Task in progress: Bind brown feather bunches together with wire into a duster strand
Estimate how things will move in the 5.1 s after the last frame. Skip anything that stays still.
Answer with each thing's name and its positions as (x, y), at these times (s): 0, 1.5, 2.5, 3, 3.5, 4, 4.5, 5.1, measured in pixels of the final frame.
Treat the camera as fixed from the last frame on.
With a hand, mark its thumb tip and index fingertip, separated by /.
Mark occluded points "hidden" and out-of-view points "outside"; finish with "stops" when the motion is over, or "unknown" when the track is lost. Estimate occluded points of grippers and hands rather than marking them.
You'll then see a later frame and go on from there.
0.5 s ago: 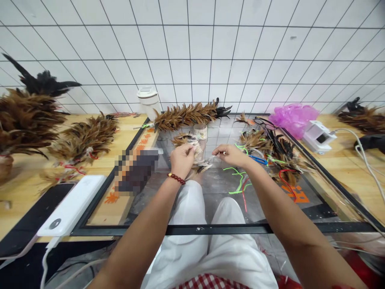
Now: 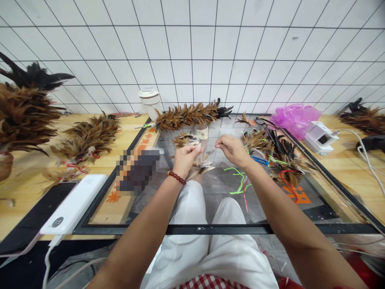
small brown feather bunch: (196, 151) (192, 147) (196, 151) (201, 155) (201, 153) (199, 152) (201, 159) (203, 164)
left hand: (202, 148)/(202, 149) (196, 141)/(195, 144) (199, 148)/(201, 153) (206, 153)/(208, 157) (204, 152)/(204, 158) (201, 151)/(204, 155) (203, 156)/(206, 161) (210, 156)/(209, 162)
right hand: (217, 146)/(215, 149) (203, 156)/(202, 158) (213, 158)/(208, 156) (210, 153)/(208, 155) (212, 151)/(206, 147) (209, 172)/(203, 161) (208, 161)/(208, 163) (210, 154)/(205, 154)

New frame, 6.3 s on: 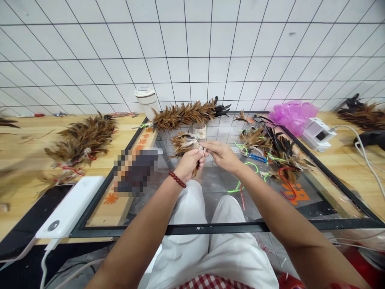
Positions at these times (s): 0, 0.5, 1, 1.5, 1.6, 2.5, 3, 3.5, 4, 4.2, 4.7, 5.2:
small brown feather bunch: (198, 161) (201, 163) (197, 160) (177, 147) (177, 147) (189, 147) (201, 153) (201, 157) (201, 159) (200, 160) (202, 162) (198, 160)
left hand: (207, 149)/(207, 155) (211, 152)/(211, 157) (207, 148)/(206, 153) (176, 138)/(180, 142) (176, 137)/(180, 142) (190, 140)/(191, 145) (205, 150)/(205, 157) (208, 149)/(206, 157) (208, 150)/(208, 155) (208, 149)/(207, 154) (211, 151)/(210, 156) (204, 147)/(204, 153)
right hand: (210, 150)/(198, 143) (207, 148)/(208, 152) (206, 148)/(198, 142) (209, 157)/(199, 151) (210, 157)/(201, 153) (206, 156)/(205, 157) (207, 149)/(205, 144) (205, 147)/(205, 148) (205, 146)/(207, 149) (208, 143)/(208, 145) (206, 146)/(208, 149) (232, 169)/(233, 167)

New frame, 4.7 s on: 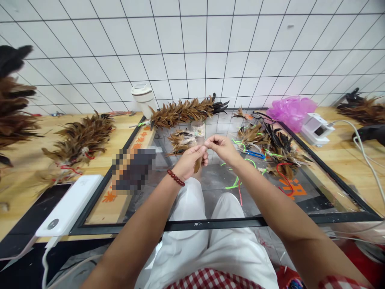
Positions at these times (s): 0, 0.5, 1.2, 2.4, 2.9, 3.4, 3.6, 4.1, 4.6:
small brown feather bunch: (199, 159) (195, 157) (198, 161) (188, 152) (220, 165) (212, 153) (203, 152) (202, 153) (205, 154)
neon green wire piece: hidden (233, 168) (216, 162) (229, 163) hidden hidden hidden hidden hidden
white wire tie: hidden hidden (222, 169) (222, 169) (253, 127) (218, 152) (212, 156) (212, 159) (213, 153)
left hand: (208, 148)/(207, 153) (201, 144)/(201, 150) (206, 149)/(204, 153) (190, 136)/(190, 142) (225, 167)/(221, 172) (214, 154)/(214, 159) (209, 149)/(209, 156) (208, 146)/(206, 154) (208, 152)/(209, 158)
right hand: (202, 143)/(205, 146) (230, 166)/(231, 164) (214, 134)/(218, 135) (244, 161)/(238, 160) (249, 134)/(251, 135) (218, 152)/(216, 154) (221, 166)/(222, 168) (216, 156)/(212, 146) (216, 153)/(218, 156)

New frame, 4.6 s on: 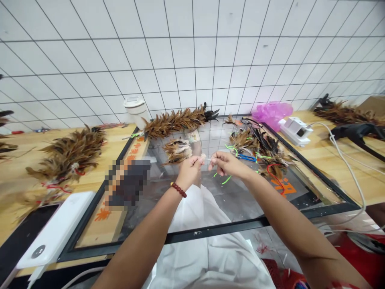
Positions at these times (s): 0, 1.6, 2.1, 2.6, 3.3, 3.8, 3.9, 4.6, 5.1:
small brown feather bunch: (200, 161) (199, 160) (214, 167) (205, 164) (200, 162) (204, 165) (205, 167) (206, 171) (202, 166)
white wire tie: (208, 160) (204, 163) (216, 163) (208, 163) (204, 159) (208, 159) (208, 161) (209, 163) (207, 160)
left hand: (203, 158)/(204, 165) (203, 158)/(203, 164) (214, 167)/(215, 175) (208, 158)/(207, 162) (203, 157)/(202, 154) (210, 162)/(206, 156) (212, 165)/(208, 159) (212, 163)/(212, 168) (208, 159)/(207, 158)
right hand: (210, 159)/(212, 163) (212, 166)/(208, 168) (212, 160)/(214, 162) (208, 164)/(210, 167) (204, 165)/(209, 169) (213, 155)/(213, 158) (212, 158)/(210, 162) stops

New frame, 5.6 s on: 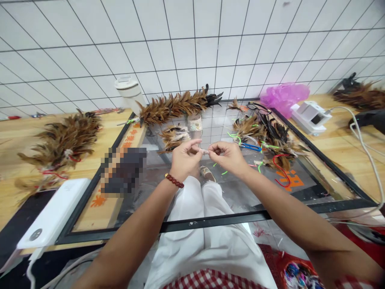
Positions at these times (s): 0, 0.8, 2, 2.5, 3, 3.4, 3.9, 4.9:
small brown feather bunch: (197, 153) (202, 153) (196, 153) (199, 156) (245, 127) (244, 128) (242, 126) hidden
left hand: (204, 151)/(203, 141) (202, 148)/(206, 149) (199, 143)/(197, 147) (203, 145)/(199, 147) (199, 143)/(197, 146) (198, 144)/(198, 147) (201, 143)/(198, 147) (158, 128)/(159, 131)
right hand: (208, 152)/(207, 154) (205, 149)/(208, 152) (205, 148)/(207, 150) (207, 156)/(200, 155) (247, 123)/(246, 135) (255, 124)/(253, 122) (237, 133)/(234, 131) (203, 145)/(198, 143)

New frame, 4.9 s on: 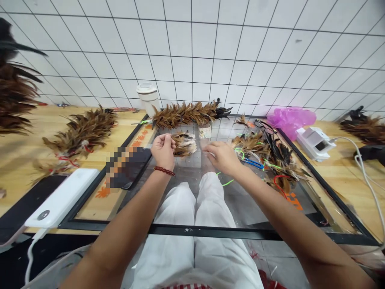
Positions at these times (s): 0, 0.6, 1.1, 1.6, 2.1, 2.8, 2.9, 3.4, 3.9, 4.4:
fanned brown feather bunch: hidden hidden (202, 142) (202, 143) (209, 134) (198, 141) (200, 142) (199, 142) (215, 151) (204, 143)
left hand: (170, 134)/(170, 136) (175, 135)/(171, 135) (177, 127)/(176, 125) (190, 141)/(187, 134) (209, 151)/(208, 149) (203, 144)/(202, 147) (205, 146)/(204, 149) (205, 146)/(204, 150) (217, 161)/(214, 168) (211, 150)/(211, 154)
right hand: (208, 155)/(203, 153) (184, 132)/(184, 138) (218, 134)/(215, 133) (209, 154)/(207, 155) (213, 144)/(216, 150) (204, 153)/(203, 155) (205, 153)/(204, 157) (205, 153)/(206, 155) (214, 156)/(213, 160) (210, 151)/(210, 142)

